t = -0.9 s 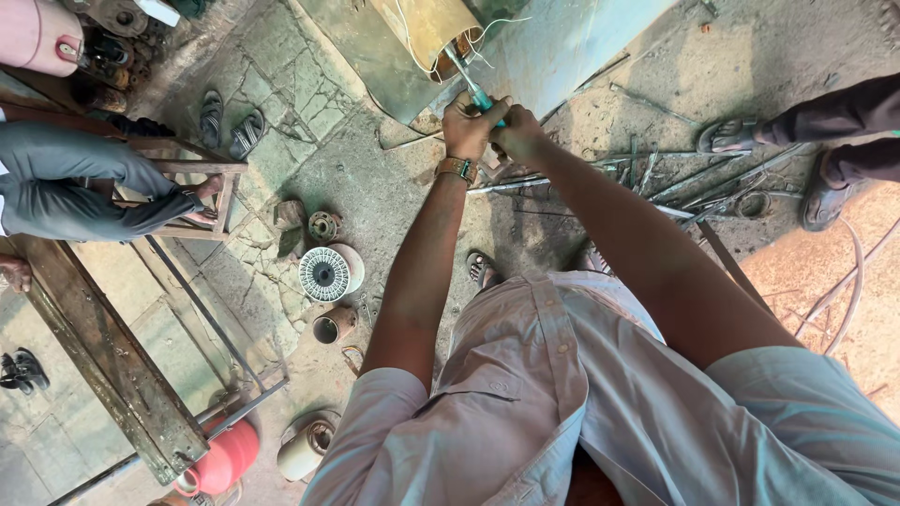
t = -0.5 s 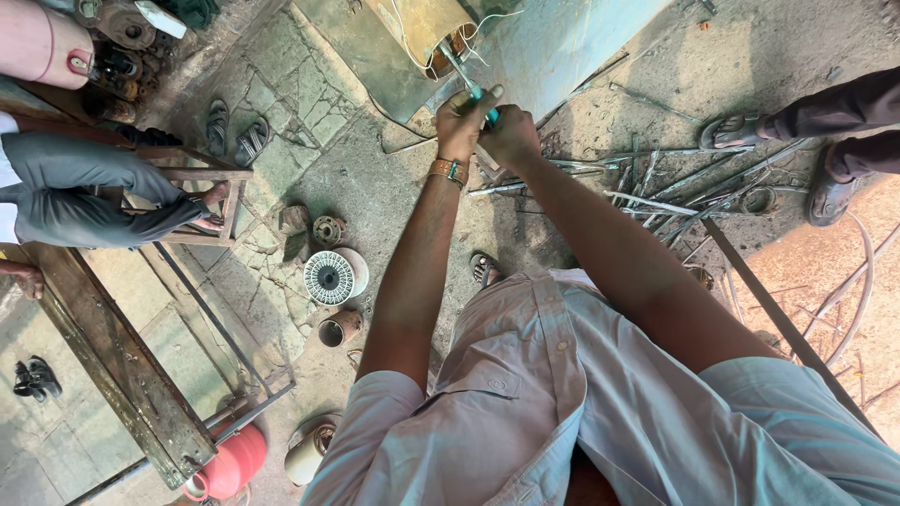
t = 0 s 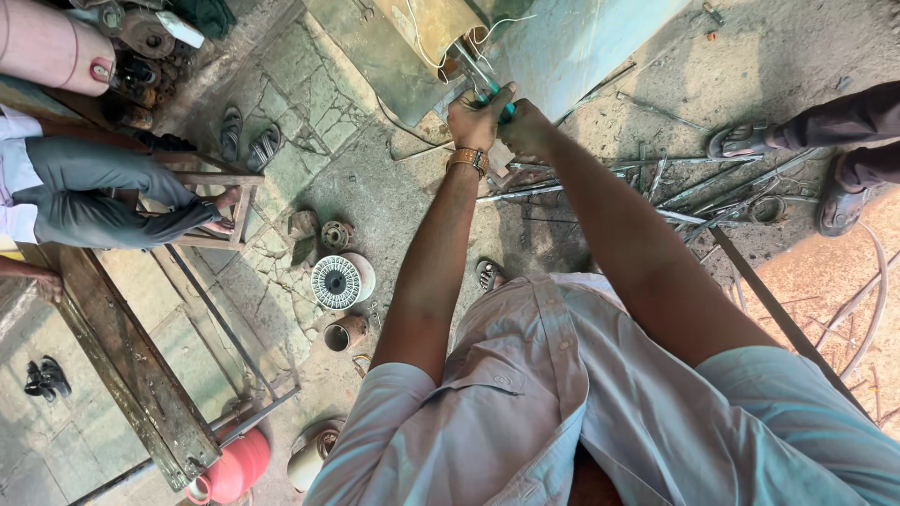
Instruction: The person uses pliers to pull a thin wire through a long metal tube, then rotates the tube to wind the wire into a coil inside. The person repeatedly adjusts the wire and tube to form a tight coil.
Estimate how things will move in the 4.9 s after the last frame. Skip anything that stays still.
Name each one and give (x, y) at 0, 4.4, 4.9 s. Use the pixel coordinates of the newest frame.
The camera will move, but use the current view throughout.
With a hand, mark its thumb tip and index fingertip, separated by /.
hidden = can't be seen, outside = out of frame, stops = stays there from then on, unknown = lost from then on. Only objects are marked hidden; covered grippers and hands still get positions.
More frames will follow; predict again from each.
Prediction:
teal-handled pliers: (485, 80) (482, 85) (464, 94)
long rusty metal tube with wire leads: (432, 25) hidden (380, 11)
right hand: (481, 126)/(498, 122) (478, 131)/(500, 95) (471, 122)/(454, 116)

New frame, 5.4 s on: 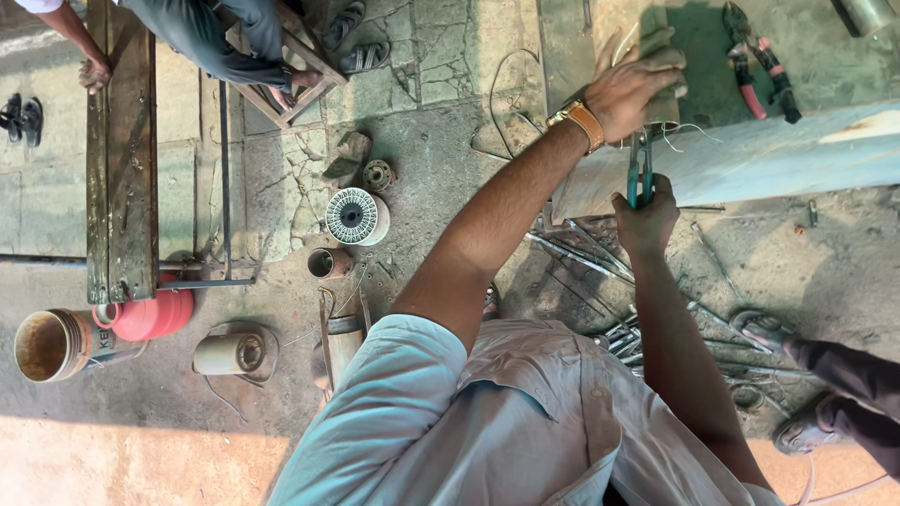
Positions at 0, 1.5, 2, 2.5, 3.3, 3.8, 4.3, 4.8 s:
teal-handled pliers: (640, 163) (622, 174) (608, 174) (606, 173) (611, 178) (616, 177) (625, 183) (628, 182)
long rusty metal tube with wire leads: (636, 56) (633, 13) (634, 10) (639, 7) (633, 17) (633, 11) (635, 15) (647, 17)
left hand: (674, 95)/(693, 81) (652, 139)/(653, 121) (659, 136)/(658, 122) (660, 138)/(657, 125) (654, 141)/(654, 127) (653, 144)/(652, 123) (651, 149)/(651, 128) (665, 152)/(664, 136)
right hand: (613, 191)/(640, 179) (609, 224)/(641, 191) (584, 202)/(597, 184) (582, 211)/(601, 179) (595, 199)/(605, 202) (604, 200)/(606, 204) (612, 207)/(614, 210) (614, 205)/(618, 204)

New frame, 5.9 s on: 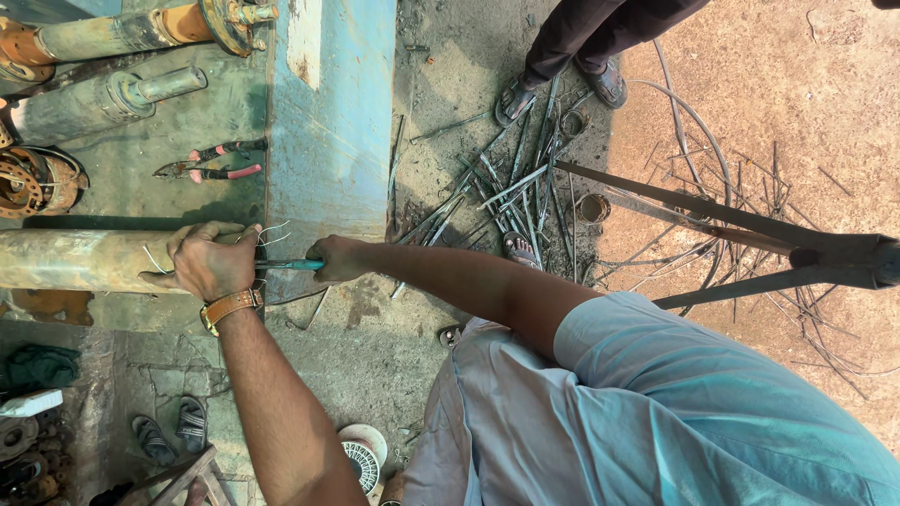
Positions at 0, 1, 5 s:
teal-handled pliers: (290, 264) (292, 262) (325, 271)
right hand: (308, 284)/(309, 271) (309, 276)/(316, 267) (351, 278)/(351, 260)

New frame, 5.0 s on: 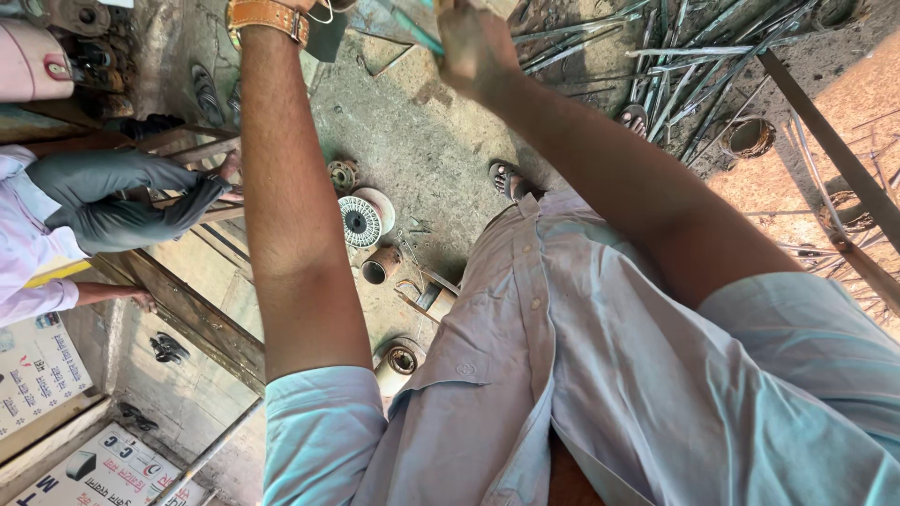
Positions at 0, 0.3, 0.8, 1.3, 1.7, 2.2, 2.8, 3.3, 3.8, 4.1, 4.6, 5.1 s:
teal-handled pliers: (412, 22) (401, 14) (394, 11) (395, 6) outside outside outside outside (409, 9) outside outside outside
right hand: (435, 50)/(446, 26) (435, 69)/(431, 36) (387, 53)/(395, 22) (419, 66)/(423, 26) (430, 32)/outside (411, 45)/(403, 44) (425, 17)/(437, 29) (422, 10)/outside outside/(420, 0) outside (469, 3)/(458, 5) (512, 4)/outside

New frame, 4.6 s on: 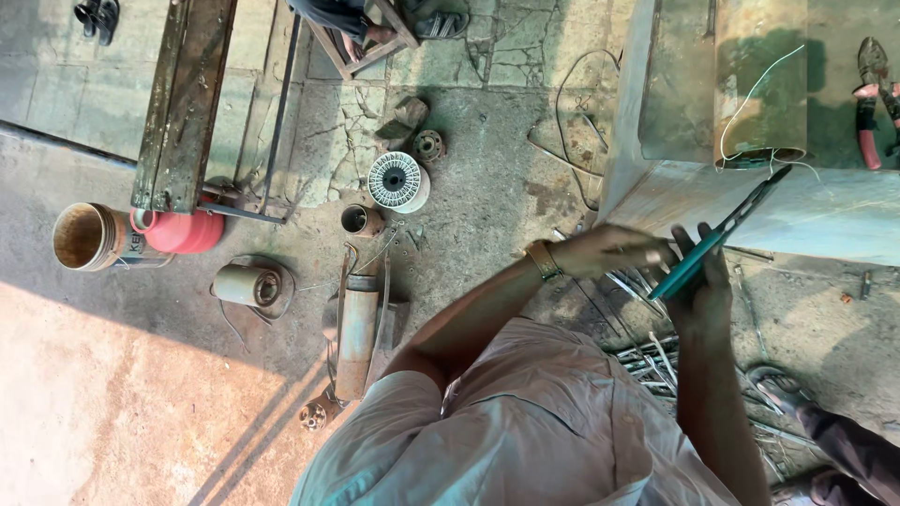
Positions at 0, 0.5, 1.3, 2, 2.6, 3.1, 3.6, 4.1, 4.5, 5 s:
teal-handled pliers: (717, 236) (718, 271) (756, 360) (801, 273) outside outside outside stops
long rusty metal tube with wire leads: (761, 73) (761, 73) (761, 73) (761, 73) (761, 73) (761, 73) (761, 73) (761, 73) (761, 73) (736, 28)
left hand: (650, 249)/(666, 242) (334, 148)/(384, 89) (511, 256)/(519, 240) (495, 236)/(497, 231) (520, 221)/(518, 219) (500, 213)/(497, 212) (530, 160)/(529, 159) (516, 160)/(514, 161) (527, 99)/(532, 100) (656, 64)/(664, 51)
right hand: (715, 252)/(703, 241) (711, 275)/(705, 261) (747, 362)/(707, 332) (725, 307)/(761, 285) (879, 138)/outside (826, 135)/(868, 105) (822, 132)/(862, 97) (823, 141)/(885, 89) (814, 140)/(887, 93) (707, 130)/(801, 67)

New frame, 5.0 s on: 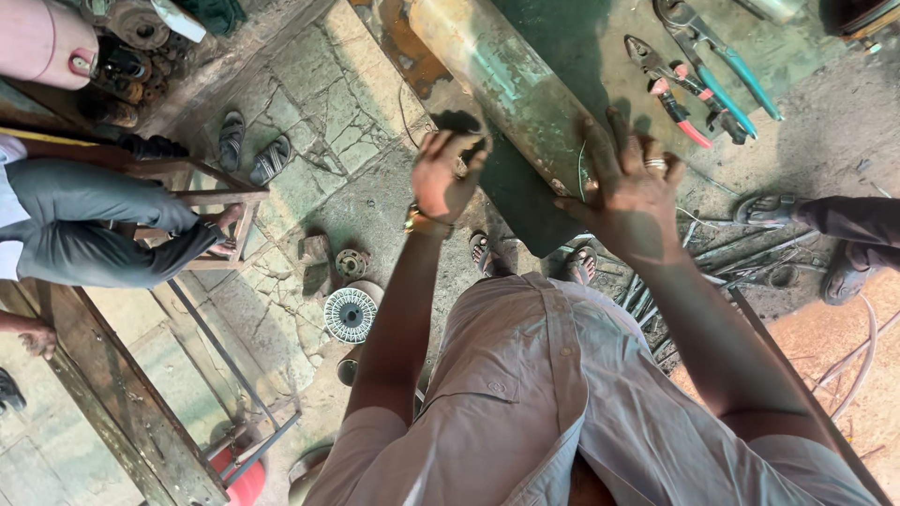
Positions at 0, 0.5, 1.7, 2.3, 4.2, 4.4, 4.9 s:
long rusty metal tube with wire leads: (513, 91) (555, 85) (565, 83) (585, 79) (525, 150) (528, 156) (526, 162)
left hand: (476, 152)/(474, 140) (507, 135)/(495, 115) (430, 120)/(427, 113) outside (522, 285)/(525, 300) (549, 291)/(547, 299) (530, 298)/(526, 300)
right hand: (568, 207)/(597, 125) (601, 174)/(633, 88) (618, 173)/(651, 96) (643, 169)/(689, 80) (593, 56)/(608, 16) (569, 58)/(571, 22) (498, 88)/(550, 12)

